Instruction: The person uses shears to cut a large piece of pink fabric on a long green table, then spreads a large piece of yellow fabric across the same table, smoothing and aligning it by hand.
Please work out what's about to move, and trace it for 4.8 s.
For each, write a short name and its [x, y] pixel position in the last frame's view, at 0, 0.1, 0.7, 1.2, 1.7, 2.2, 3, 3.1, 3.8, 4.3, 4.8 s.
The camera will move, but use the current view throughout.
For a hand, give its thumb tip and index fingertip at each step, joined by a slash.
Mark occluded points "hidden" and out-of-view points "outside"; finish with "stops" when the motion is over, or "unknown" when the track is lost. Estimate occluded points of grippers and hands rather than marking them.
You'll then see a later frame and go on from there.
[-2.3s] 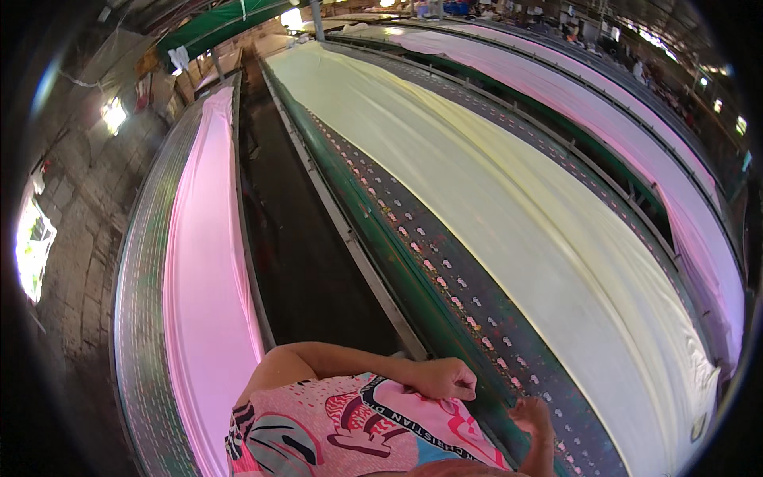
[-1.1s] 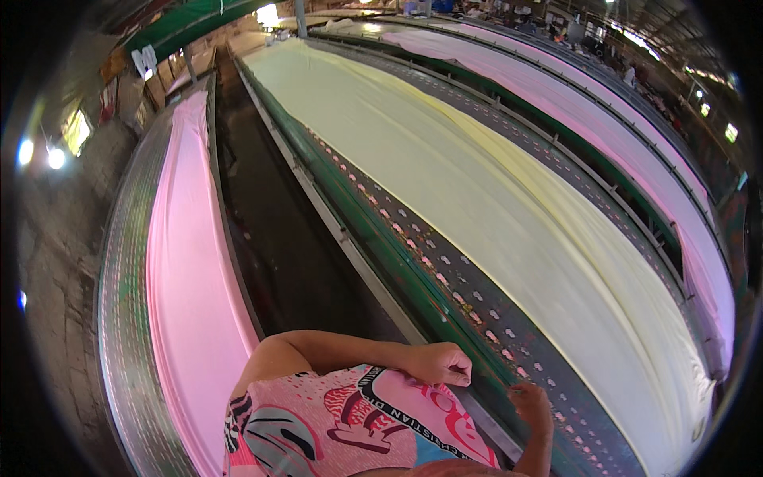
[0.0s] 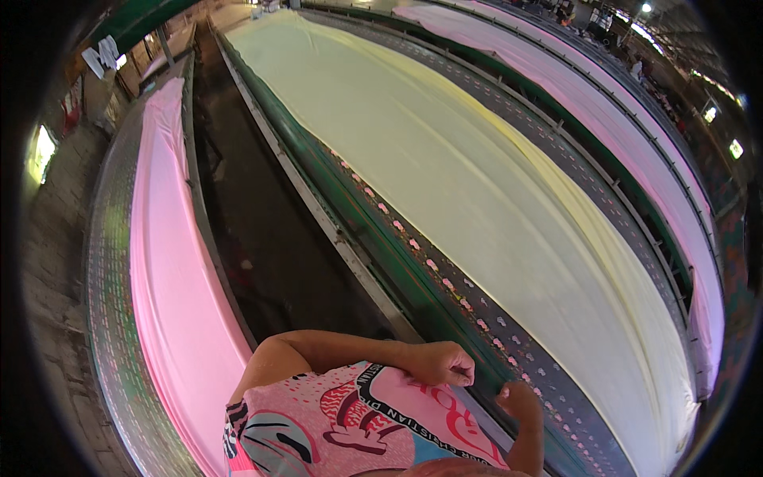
large pale yellow fabric: [477, 185] [477, 185] [477, 185] [477, 185] [477, 185] [355, 111] [350, 103] [350, 101] [365, 114] [377, 116] [397, 133]
left hand: [465, 387]/[466, 385] [455, 386]/[456, 384] [379, 307]/[384, 308] [333, 224]/[336, 227] [307, 164]/[310, 164] [298, 134]/[299, 133] [296, 125]/[297, 123] [296, 126]/[297, 124] [293, 134]/[295, 133] [308, 147]/[315, 143] [336, 173]/[337, 171]
right hand: [502, 395]/[506, 394] [499, 389]/[504, 389] [443, 331]/[446, 335] [403, 288]/[403, 279] [401, 284]/[402, 280] [336, 212]/[343, 213] [368, 167]/[366, 163] [368, 166]/[363, 166] [343, 191]/[337, 202] [344, 190]/[338, 201] [386, 203]/[385, 197]

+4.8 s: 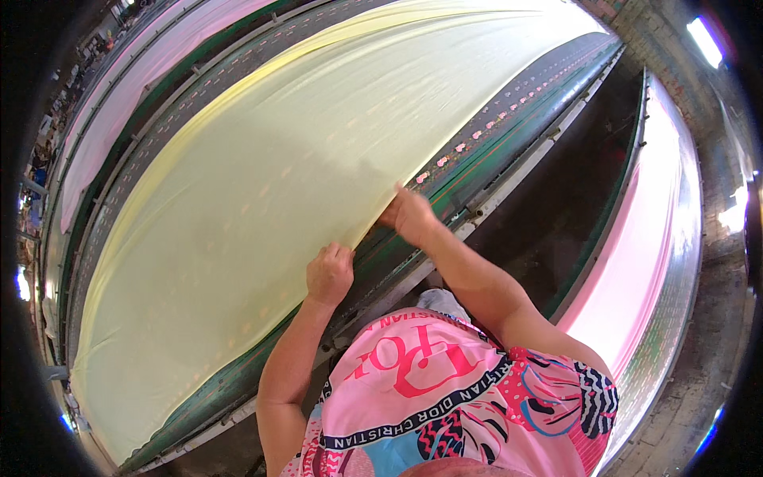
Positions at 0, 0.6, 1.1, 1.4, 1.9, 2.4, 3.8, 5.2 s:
large pale yellow fabric: [292, 167] [417, 89] [404, 82] [365, 86] [444, 63] [511, 44] [525, 36] [544, 27]
left hand: [351, 255]/[347, 255] [349, 264]/[347, 263] [357, 264]/[351, 262] [432, 196]/[425, 184] [438, 184]/[435, 187] [434, 188]/[430, 188] [497, 136]/[495, 137] [498, 145]/[496, 147]
right hand: [396, 185]/[380, 190] [437, 176]/[450, 184] [444, 182]/[453, 187] [447, 179]/[452, 187] [483, 116]/[469, 115] [494, 114]/[500, 121] [514, 93]/[503, 95] [542, 108]/[544, 114]

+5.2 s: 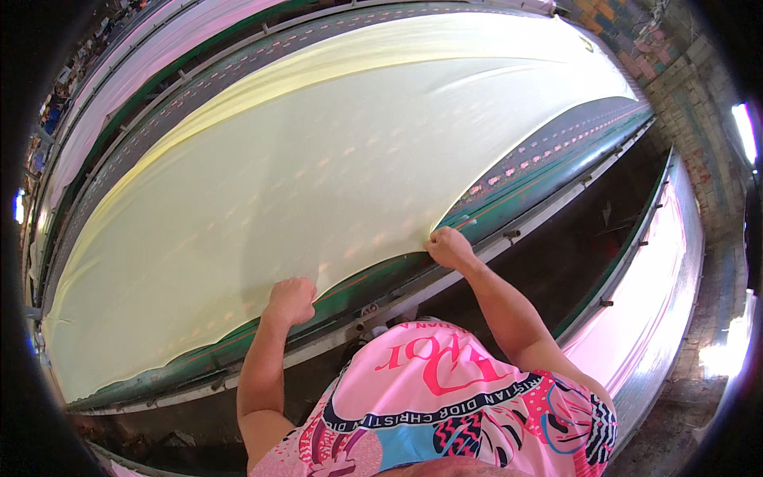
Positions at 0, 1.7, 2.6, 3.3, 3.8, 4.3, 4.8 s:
large pale yellow fabric: [316, 167] [417, 135] [461, 104] [499, 101] [487, 99] [503, 95] [539, 80]
left hand: [306, 303]/[304, 304] [403, 257]/[402, 257] [500, 191]/[498, 190] [497, 194]/[495, 195] [509, 198]/[505, 195] [555, 163]/[554, 156] [550, 164]/[548, 165]
right hand: [427, 243]/[434, 247] [509, 196]/[513, 201] [522, 159]/[508, 164] [555, 161]/[557, 168] [555, 164]/[560, 170] [558, 156]/[558, 166] [583, 117]/[577, 113]

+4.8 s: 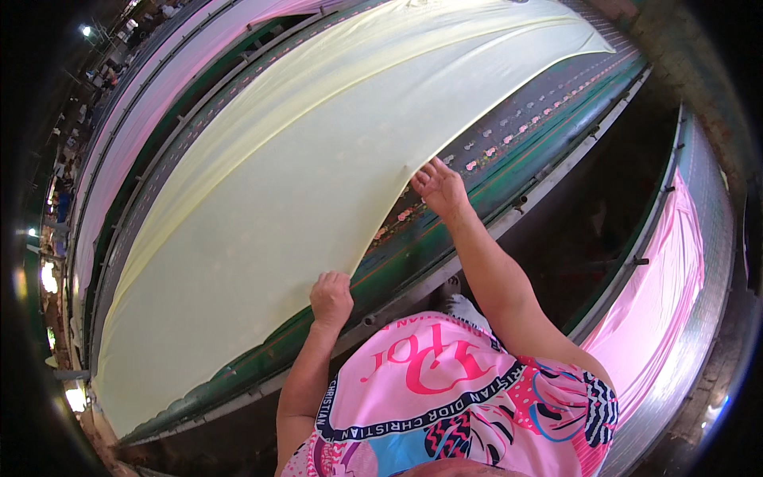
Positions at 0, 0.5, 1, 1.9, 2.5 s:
large pale yellow fabric: [298, 161] [322, 161] [328, 169] [377, 107] [420, 106]
left hand: [348, 281]/[346, 282] [346, 281]/[345, 281] [356, 287]/[353, 289] [442, 206]/[439, 211] [442, 211]/[439, 211]
right hand: [434, 157]/[421, 155] [449, 203]/[461, 213] [462, 207]/[469, 211] [501, 115]/[492, 116] [520, 154]/[527, 160]

